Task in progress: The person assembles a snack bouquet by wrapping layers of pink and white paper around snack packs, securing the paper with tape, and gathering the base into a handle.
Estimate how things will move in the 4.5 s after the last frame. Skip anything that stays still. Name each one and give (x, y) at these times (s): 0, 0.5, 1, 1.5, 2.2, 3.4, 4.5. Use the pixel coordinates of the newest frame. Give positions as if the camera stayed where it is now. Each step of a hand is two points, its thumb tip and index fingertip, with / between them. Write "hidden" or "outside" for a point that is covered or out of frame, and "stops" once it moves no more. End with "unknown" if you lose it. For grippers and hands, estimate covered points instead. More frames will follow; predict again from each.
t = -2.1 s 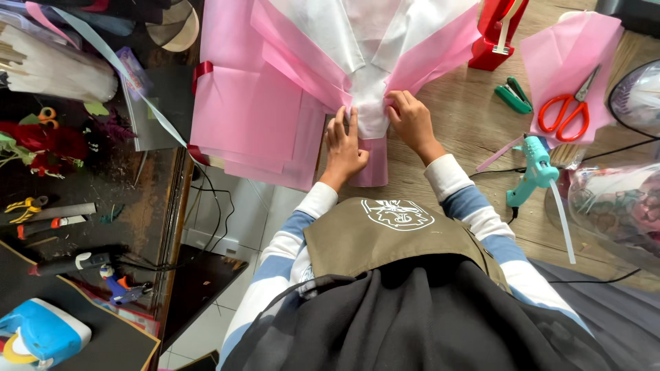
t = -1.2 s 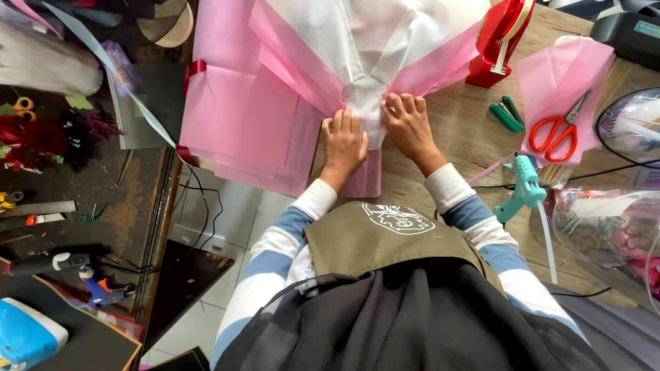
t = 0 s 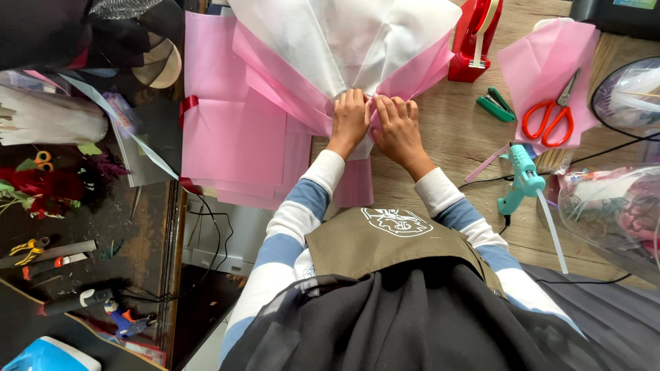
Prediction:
snack bouquet wrapped in pink and white paper: (349, 62) (353, 68) (346, 67) (380, 61) (348, 90) (358, 89) (363, 86)
left hand: (373, 108)/(366, 103) (370, 113)/(389, 96) (375, 184)/(355, 143) (391, 163)/(357, 107) (350, 151)/(341, 156) (325, 128)/(329, 120) (346, 143)/(341, 138)
right hand: (375, 135)/(375, 101) (395, 136)/(399, 128) (357, 166)/(360, 141) (384, 159)/(390, 137) (342, 176)/(366, 153) (366, 151)/(383, 132) (369, 151)/(387, 123)

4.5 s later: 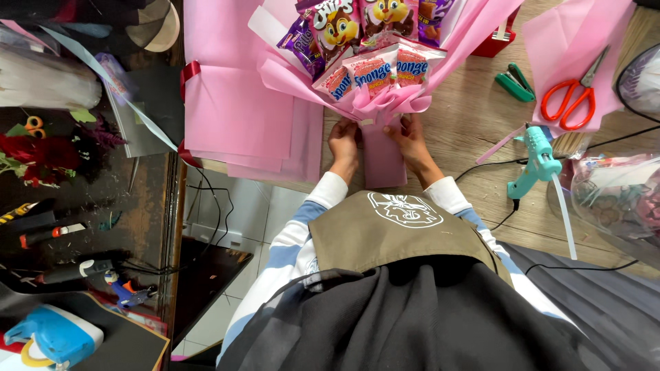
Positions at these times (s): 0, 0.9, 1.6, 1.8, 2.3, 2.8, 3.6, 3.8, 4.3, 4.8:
snack bouquet wrapped in pink and white paper: (378, 60) (371, 56) (372, 62) (373, 60) (369, 61) (371, 58) (406, 59) (408, 62) (403, 68) (390, 54)
left hand: (357, 121)/(351, 116) (357, 118)/(349, 110) (360, 119)/(358, 116) (360, 120)/(353, 120) (361, 121)/(361, 117) (362, 122)/(361, 122) (365, 126)/(364, 126) (368, 122)/(367, 117) (366, 133)/(330, 99) (365, 125)/(316, 96)
right hand: (381, 131)/(402, 101) (376, 130)/(407, 116) (360, 126)/(364, 124) (360, 127)/(364, 124) (360, 126)/(362, 124) (379, 143)/(412, 126) (376, 147)/(416, 120) (378, 144)/(417, 121) (374, 148)/(408, 122) (376, 143)/(405, 121)

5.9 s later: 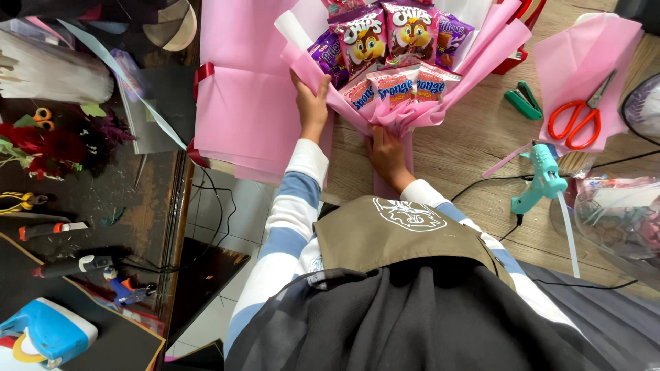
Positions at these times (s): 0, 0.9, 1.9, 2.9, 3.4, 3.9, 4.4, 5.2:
snack bouquet wrapped in pink and white paper: (390, 70) (394, 71) (388, 72) (412, 63) (440, 51) (391, 64) (390, 60) (380, 50)
left hand: (331, 75)/(289, 64) (332, 93)/(307, 83) (306, 100)/(276, 102) (403, 164)/(378, 137) (427, 176)/(426, 138) (385, 154)/(378, 145) (406, 155)/(413, 116) (401, 111)/(397, 86)
right hand: (366, 137)/(371, 135) (373, 139)/(376, 144) (456, 91)/(438, 105) (401, 167)/(429, 131) (427, 164)/(451, 143) (370, 178)/(389, 152) (416, 133)/(413, 111) (408, 97)/(409, 77)

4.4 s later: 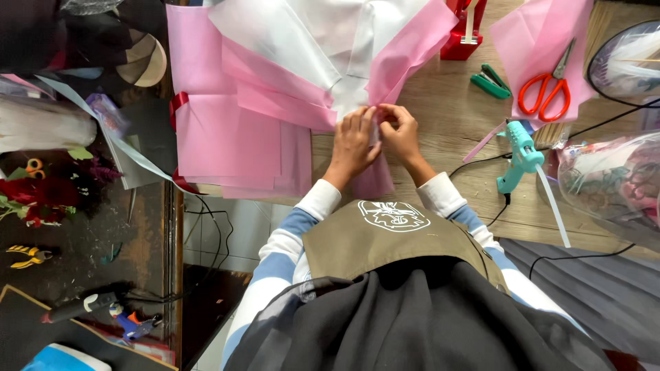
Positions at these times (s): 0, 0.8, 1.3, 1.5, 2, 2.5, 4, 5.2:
left hand: (380, 149)/(377, 110) (368, 107)/(359, 83) (366, 94)/(360, 94) (365, 94)/(360, 95) (363, 93)/(362, 96) (365, 102)/(358, 78) (377, 103)/(392, 87) (382, 129)/(389, 104)
right hand: (384, 126)/(378, 105) (370, 93)/(367, 73) (373, 97)/(372, 69) (371, 96)/(371, 75) (362, 93)/(366, 95) (365, 89)/(368, 90) (404, 98)/(411, 95) (424, 69)/(440, 62)

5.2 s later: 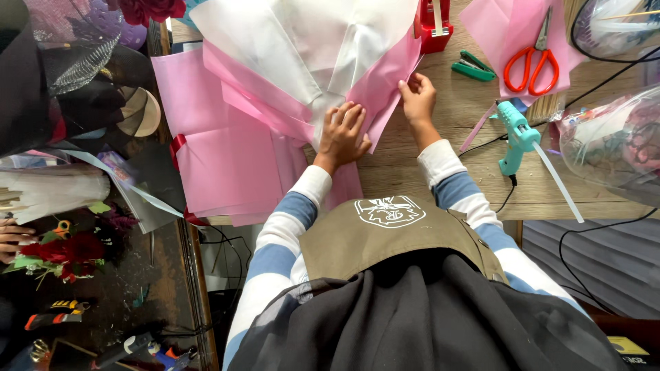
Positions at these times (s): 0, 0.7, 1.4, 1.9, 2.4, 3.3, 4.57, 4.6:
snack bouquet wrapped in pink and white paper: (318, 74) (318, 67) (318, 66) (318, 66) (319, 59) stops
left hand: (367, 139)/(368, 115) (406, 80)/(405, 68) (399, 75)/(399, 76) (393, 73)/(396, 75) (421, 55)/(415, 36) (412, 47)/(407, 44) (409, 59)/(406, 60) (409, 59)/(406, 60)
right hand: (397, 74)/(411, 64) (400, 83)/(404, 70) (403, 76)/(404, 79) (407, 75)/(407, 79) (416, 60)/(417, 66) (422, 81)/(425, 86) (413, 71)/(414, 83) (413, 72)/(414, 84)

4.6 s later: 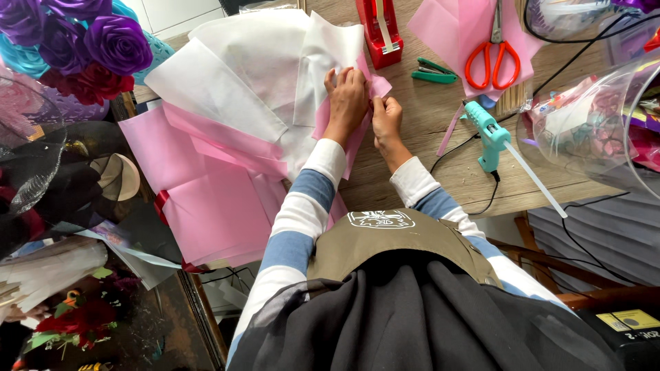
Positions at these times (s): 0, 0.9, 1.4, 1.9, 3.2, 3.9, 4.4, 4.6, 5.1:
snack bouquet wrapped in pink and white paper: (278, 101) (279, 101) (279, 101) (278, 102) (279, 104) (281, 108) (270, 120) (271, 122) (272, 128)
left hand: (368, 83)/(365, 84) (367, 93)/(373, 90) (373, 95)/(367, 100) (368, 95)/(364, 101) (364, 95)/(369, 102) (369, 120)/(343, 85) (346, 139)/(318, 103) (355, 147)/(332, 110) (344, 193)/(313, 174)
right hand: (374, 94)/(378, 106) (370, 95)/(378, 105) (368, 101)/(369, 98) (371, 100)/(372, 106) (370, 89)/(376, 102) (380, 74)/(387, 83) (349, 90)/(374, 68) (372, 66)/(388, 68) (401, 120)/(383, 107)

